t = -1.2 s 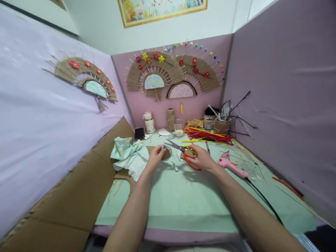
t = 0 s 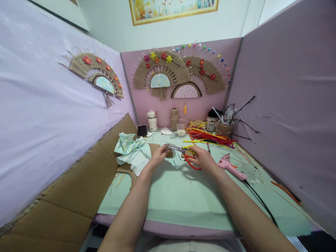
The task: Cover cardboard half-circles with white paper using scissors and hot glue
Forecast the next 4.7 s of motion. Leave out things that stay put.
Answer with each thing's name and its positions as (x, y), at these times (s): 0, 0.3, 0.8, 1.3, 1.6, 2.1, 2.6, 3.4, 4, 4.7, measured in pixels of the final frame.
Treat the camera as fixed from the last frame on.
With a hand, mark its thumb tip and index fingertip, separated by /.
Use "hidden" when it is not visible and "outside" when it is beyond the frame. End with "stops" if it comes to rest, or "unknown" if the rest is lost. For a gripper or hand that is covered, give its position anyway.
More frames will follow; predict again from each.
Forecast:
scissors with red and yellow handles: (185, 152) (186, 153) (192, 150) (193, 151) stops
cardboard half-circle with pale patterned covering: (169, 152) (168, 152) (171, 150) (179, 150) (182, 149) (179, 152) (177, 153) (179, 156) (177, 153) (155, 142)
pale mint fabric trimming: (173, 161) (172, 162) (173, 161) (178, 160) (179, 159) (181, 161) (178, 163) (181, 164) (180, 162) (176, 159)
left hand: (171, 150)/(172, 149) (171, 150)/(171, 149) (171, 149)/(174, 148) (174, 153)/(182, 154) (175, 152)/(176, 143) (183, 156)/(180, 157) (175, 149)/(176, 150) (181, 153)/(181, 154) (173, 146)/(173, 148) (151, 140)/(153, 141)
right hand: (186, 157)/(186, 151) (187, 157)/(186, 152) (192, 153)/(195, 153) (188, 147)/(186, 155) (186, 150)/(188, 153) (183, 155)/(185, 157) (182, 157)/(184, 156) (183, 154)/(183, 156) (181, 156)/(186, 163) (183, 153)/(183, 155)

